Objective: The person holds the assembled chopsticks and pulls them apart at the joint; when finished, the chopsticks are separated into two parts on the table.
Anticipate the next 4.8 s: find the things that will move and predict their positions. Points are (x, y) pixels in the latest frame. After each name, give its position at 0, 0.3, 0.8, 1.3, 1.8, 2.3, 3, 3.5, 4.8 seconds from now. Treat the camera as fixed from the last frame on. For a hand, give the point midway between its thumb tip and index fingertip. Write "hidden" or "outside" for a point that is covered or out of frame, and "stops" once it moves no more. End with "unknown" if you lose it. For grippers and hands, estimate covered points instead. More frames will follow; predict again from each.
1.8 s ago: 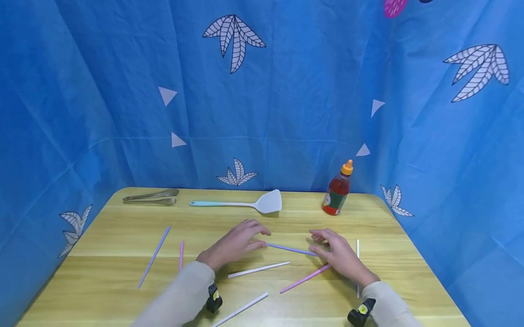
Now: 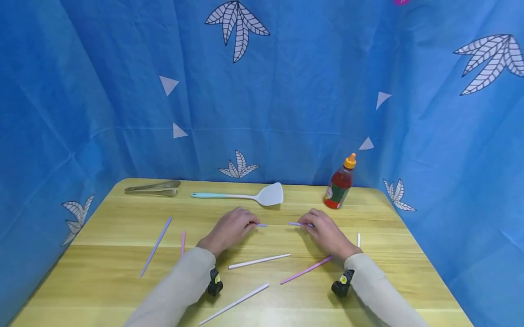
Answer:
purple chopstick half: (255, 225) (260, 221) stops
purple chopstick half: (149, 261) (149, 261) (149, 261) (149, 261) (149, 261) (149, 261) (155, 230) (193, 232) (255, 238)
purple chopstick half: (164, 232) (164, 232) (164, 232) (164, 232) (164, 232) (164, 232) (179, 220) (222, 226) (283, 238)
left hand: (260, 225) (265, 223) (267, 220) (267, 218) (208, 208) (173, 218) (187, 220) (225, 228) (257, 238)
right hand: (301, 225) (306, 221) (307, 223) (306, 224) (306, 223) (306, 223) (306, 221) (293, 218) (282, 239)

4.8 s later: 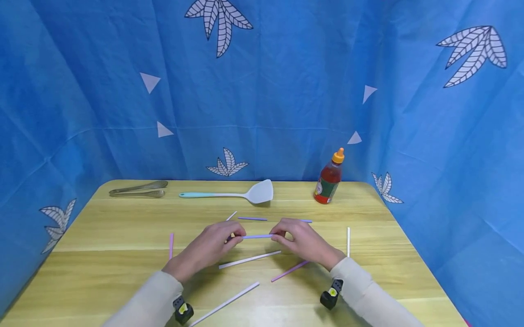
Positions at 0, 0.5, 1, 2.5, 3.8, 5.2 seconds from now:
purple chopstick half: (243, 237) (247, 237) (252, 236) (254, 227) stops
purple chopstick half: (270, 236) (276, 236) (280, 235) (299, 228) stops
white chopstick half: (205, 242) (205, 242) (205, 242) hidden (207, 239) (241, 216)
white chopstick half: (230, 217) (230, 217) (230, 217) hidden (227, 223) (266, 244)
left hand: (247, 237) (255, 236) (259, 235) (260, 225) (213, 235) (261, 230)
right hand: (272, 237) (272, 237) (277, 236) (297, 228) (297, 227) (261, 233)

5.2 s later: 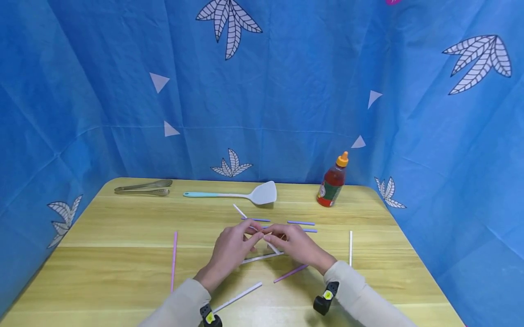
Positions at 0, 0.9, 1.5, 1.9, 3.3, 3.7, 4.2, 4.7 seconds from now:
white chopstick half: (245, 216) (257, 235) (240, 228) (242, 230) (264, 235) stops
white chopstick half: (269, 244) (283, 234) (308, 224) (308, 231) (302, 237) (302, 237) hidden hidden
white chopstick half: (247, 261) (247, 261) (247, 261) (247, 261) hidden (241, 258) (257, 216) (256, 223)
white chopstick half: (269, 256) (269, 256) (269, 256) (269, 256) (269, 256) (269, 239) (277, 240) (284, 233)
left hand: (265, 231) (259, 235) (240, 229) (241, 229) (265, 257) (265, 243) (264, 220) (264, 222)
right hand: (264, 234) (282, 235) (306, 226) (307, 231) (301, 237) (300, 235) (287, 230) (285, 235)

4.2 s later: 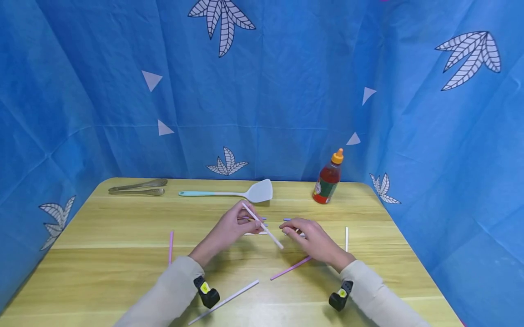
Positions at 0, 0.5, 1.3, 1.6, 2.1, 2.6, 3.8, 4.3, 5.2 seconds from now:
white chopstick half: (252, 214) (252, 221) (240, 229) (245, 235) (253, 240) stops
white chopstick half: (273, 238) (280, 230) (306, 230) (304, 235) (301, 240) (299, 240) stops
pink chopstick half: (284, 272) (284, 272) (284, 272) (284, 272) (284, 272) (284, 272) (287, 262) (274, 247) (254, 246)
pink chopstick half: (305, 261) (305, 261) (305, 261) (305, 261) (305, 261) (305, 261) (311, 254) (302, 246) (296, 243)
left hand: (260, 218) (260, 220) (248, 229) (251, 235) (260, 240) (261, 239) (288, 258) (277, 247) (258, 244)
right hand: (283, 228) (281, 232) (303, 230) (301, 236) (299, 241) (298, 239) (310, 253) (298, 245) (298, 244)

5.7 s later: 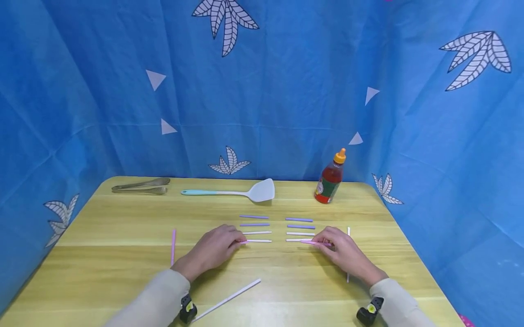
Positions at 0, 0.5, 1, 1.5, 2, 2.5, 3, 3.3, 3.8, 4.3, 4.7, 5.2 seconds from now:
pink chopstick half: (235, 243) (256, 248) stops
pink chopstick half: (314, 243) (303, 246) stops
pink chopstick half: (172, 274) (172, 274) (172, 274) (172, 274) (172, 274) (171, 280) (158, 257) (155, 257) (166, 253) (207, 255) (246, 256) (250, 255)
pink chopstick half: (174, 245) (174, 245) (174, 245) (174, 245) (173, 246) (173, 247) (186, 247) (185, 247) (197, 245) (240, 249) (274, 252) (278, 254)
left hand: (246, 243) (264, 247) (265, 249) (263, 248) (200, 232) (184, 243) (183, 245) (171, 254) (183, 250) (223, 250) (253, 252) (259, 252)
right hand: (314, 244) (304, 247) (304, 248) (304, 248) (304, 248) (304, 248) (304, 248) (304, 248) (303, 241) (284, 236) (268, 245) (271, 254)

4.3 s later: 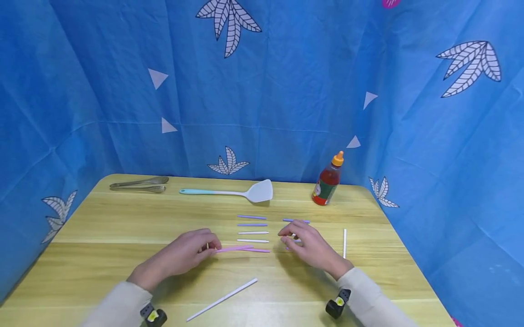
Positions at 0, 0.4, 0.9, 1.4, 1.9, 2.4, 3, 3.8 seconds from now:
pink chopstick half: (207, 252) (244, 253) (248, 252) (252, 252) (243, 247) (232, 242) (252, 256) (255, 259)
pink chopstick half: (237, 248) (271, 252) (275, 253) (279, 252) (290, 247) (311, 244) (304, 256) (303, 258)
left hand: (221, 249) (250, 251) (256, 252) (259, 251) (248, 246) (239, 242) (259, 256) (255, 259)
right hand: (282, 236) (266, 244) (268, 254) (274, 253) (289, 248) (308, 244) (303, 257) (303, 258)

